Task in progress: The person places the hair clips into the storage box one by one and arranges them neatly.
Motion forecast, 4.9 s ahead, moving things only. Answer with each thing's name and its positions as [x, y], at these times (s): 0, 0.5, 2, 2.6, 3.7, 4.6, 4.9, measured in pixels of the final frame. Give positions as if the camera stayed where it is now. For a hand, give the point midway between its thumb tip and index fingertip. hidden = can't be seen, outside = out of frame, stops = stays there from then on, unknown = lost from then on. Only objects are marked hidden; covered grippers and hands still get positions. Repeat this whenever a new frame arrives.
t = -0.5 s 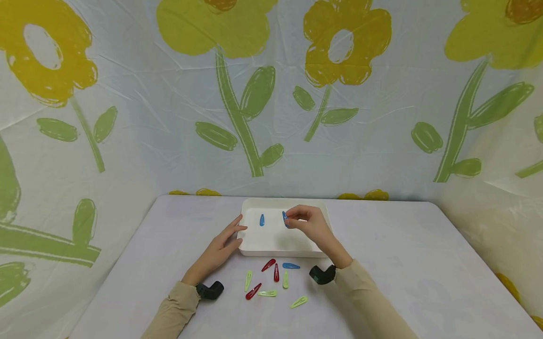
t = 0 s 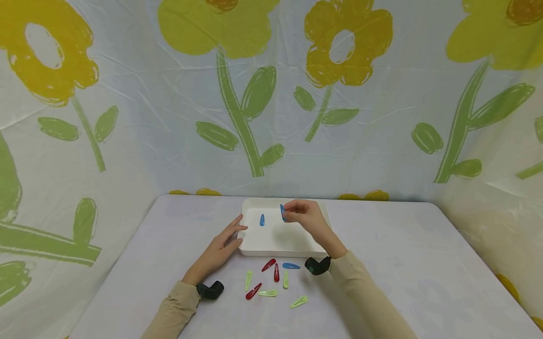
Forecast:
blue hair clip: [283, 212] [282, 206] [274, 217] [275, 222] stops
right hand: [284, 213] [283, 205] [274, 215] [274, 221] [277, 221] [283, 214] [286, 209]

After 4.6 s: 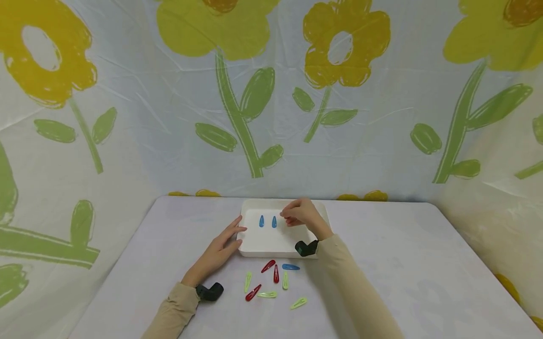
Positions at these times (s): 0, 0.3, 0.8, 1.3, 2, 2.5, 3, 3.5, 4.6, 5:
right hand: [282, 214] [285, 210] [289, 218] [290, 238] [291, 264] [290, 271] [291, 274] [293, 275] [290, 272] [289, 270]

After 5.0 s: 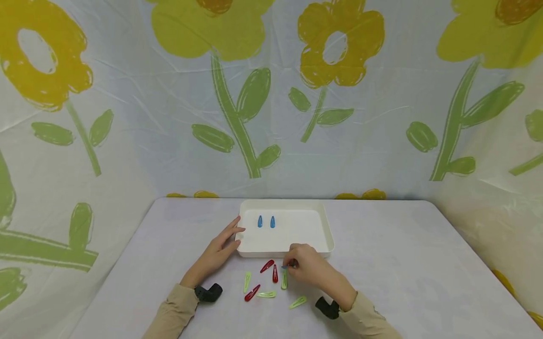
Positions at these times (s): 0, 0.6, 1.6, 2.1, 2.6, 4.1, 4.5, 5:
blue hair clip: [288, 266] [289, 265] [290, 263] [289, 262] [286, 259] [286, 248] stops
right hand: [288, 269] [290, 270] [291, 270] [288, 269] [286, 268] [287, 255] stops

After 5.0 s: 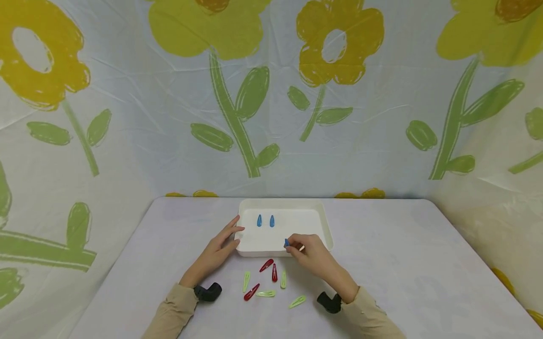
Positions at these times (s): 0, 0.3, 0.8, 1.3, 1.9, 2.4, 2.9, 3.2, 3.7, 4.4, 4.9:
blue hair clip: [287, 244] [288, 242] [291, 239] [294, 235] [297, 226] [295, 218] [294, 211] [292, 208] [289, 205] [285, 207] [283, 215]
right hand: [288, 251] [288, 250] [291, 246] [294, 237] [297, 224] [296, 216] [295, 208] [293, 205] [290, 202] [285, 207] [285, 214]

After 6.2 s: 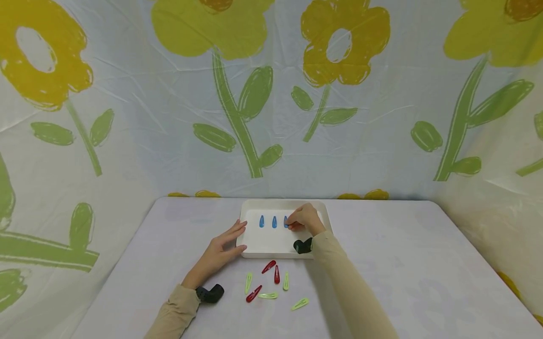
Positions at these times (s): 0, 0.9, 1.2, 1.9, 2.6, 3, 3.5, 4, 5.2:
right hand: [288, 223] [289, 222] [289, 219] [288, 213] [287, 223] [289, 239] [293, 268] [298, 301] [302, 308]

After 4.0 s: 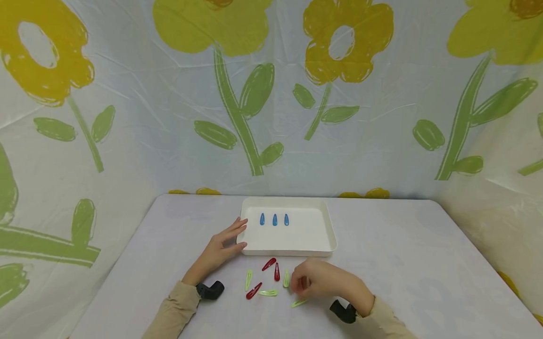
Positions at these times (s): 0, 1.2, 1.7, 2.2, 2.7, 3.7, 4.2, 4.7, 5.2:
light green hair clip: [300, 302] [298, 303] [297, 303] [296, 304] [293, 297] [290, 284] [292, 273] [293, 256] [293, 232]
right hand: [298, 299] [302, 306] [302, 306] [300, 307] [296, 300] [291, 287] [294, 278] [296, 260] [297, 237]

